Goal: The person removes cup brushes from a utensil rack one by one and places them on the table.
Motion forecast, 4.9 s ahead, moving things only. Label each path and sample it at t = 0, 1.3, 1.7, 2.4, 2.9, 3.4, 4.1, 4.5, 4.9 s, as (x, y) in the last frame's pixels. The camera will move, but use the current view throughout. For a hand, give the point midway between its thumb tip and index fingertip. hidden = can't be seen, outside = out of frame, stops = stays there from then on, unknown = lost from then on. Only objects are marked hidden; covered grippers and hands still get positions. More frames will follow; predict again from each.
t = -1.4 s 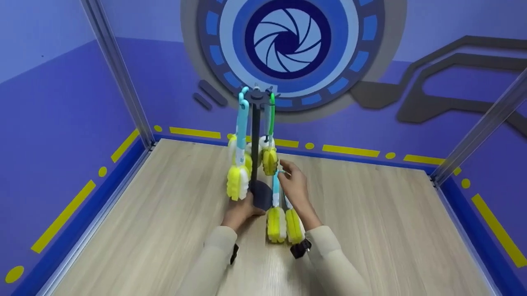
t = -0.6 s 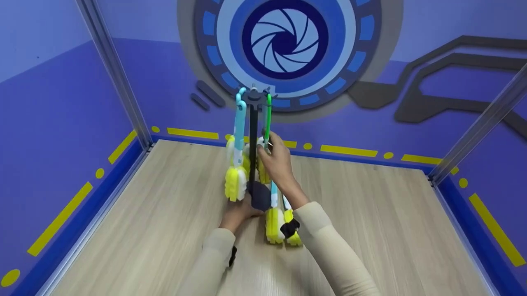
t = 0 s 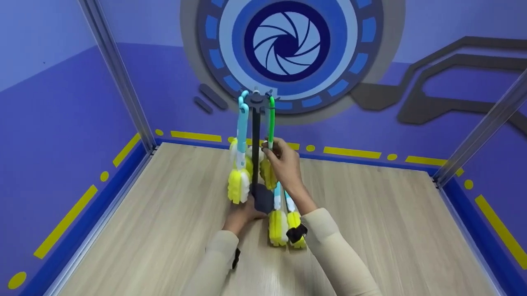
green-handled yellow sponge brush: (270, 143) (273, 145) (275, 146) (277, 148) (277, 149) (279, 148) (287, 151) (291, 159) (295, 167)
right hand: (267, 146) (274, 148) (277, 149) (279, 152) (279, 152) (280, 151) (289, 154) (292, 162) (297, 169)

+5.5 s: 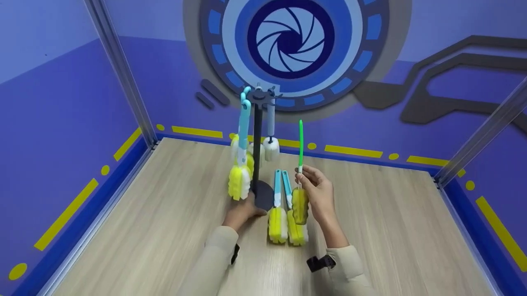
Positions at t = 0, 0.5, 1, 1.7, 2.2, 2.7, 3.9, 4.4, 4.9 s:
green-handled yellow sponge brush: (301, 171) (305, 175) (307, 177) (316, 179) (318, 183) (318, 189) (314, 201) (310, 205) (309, 209)
right hand: (303, 174) (307, 176) (310, 179) (319, 180) (321, 184) (321, 188) (317, 199) (312, 202) (312, 207)

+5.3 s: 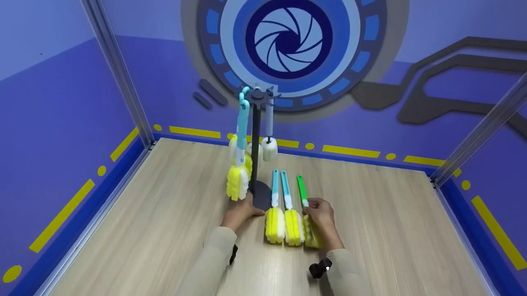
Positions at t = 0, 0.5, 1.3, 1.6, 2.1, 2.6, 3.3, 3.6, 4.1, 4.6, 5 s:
right hand: (309, 207) (309, 207) (308, 207) (308, 207) (306, 200) (291, 183) (272, 153) (271, 142) (268, 134) (272, 135) (275, 138)

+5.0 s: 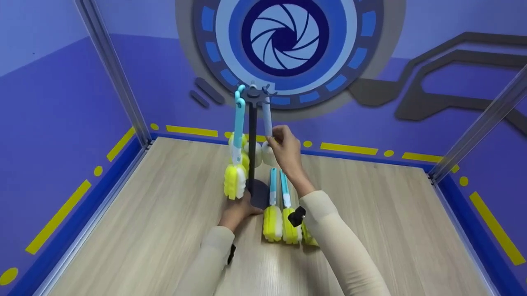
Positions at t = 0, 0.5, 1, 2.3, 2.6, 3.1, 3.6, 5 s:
lavender-handled white sponge brush: (268, 127) (269, 128) (270, 131) (270, 136) (269, 136) (269, 137) (270, 135) (282, 138)
right hand: (272, 137) (271, 137) (272, 139) (272, 144) (272, 144) (271, 144) (273, 142) (284, 145)

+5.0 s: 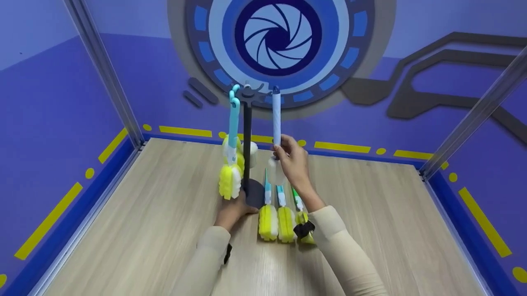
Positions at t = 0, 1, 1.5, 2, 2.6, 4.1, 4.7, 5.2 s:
lavender-handled white sponge brush: (277, 137) (292, 157) (304, 160) (317, 163) (327, 178) (321, 207) stops
right hand: (279, 144) (294, 164) (306, 166) (320, 167) (329, 181) (324, 207) stops

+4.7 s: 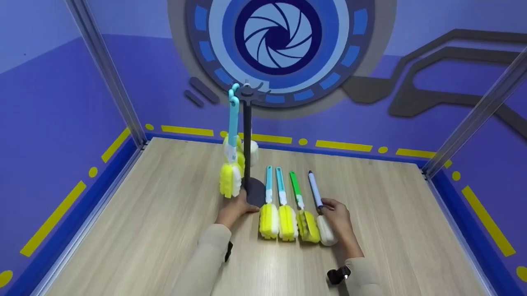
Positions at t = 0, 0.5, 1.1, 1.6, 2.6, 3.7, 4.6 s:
lavender-handled white sponge brush: (319, 206) (319, 206) (322, 206) (332, 206) stops
left hand: (254, 198) (254, 199) (254, 200) (253, 200) (235, 201) (211, 197) (219, 177)
right hand: (324, 206) (325, 206) (318, 197) (295, 197) (260, 188) (250, 197) (248, 199)

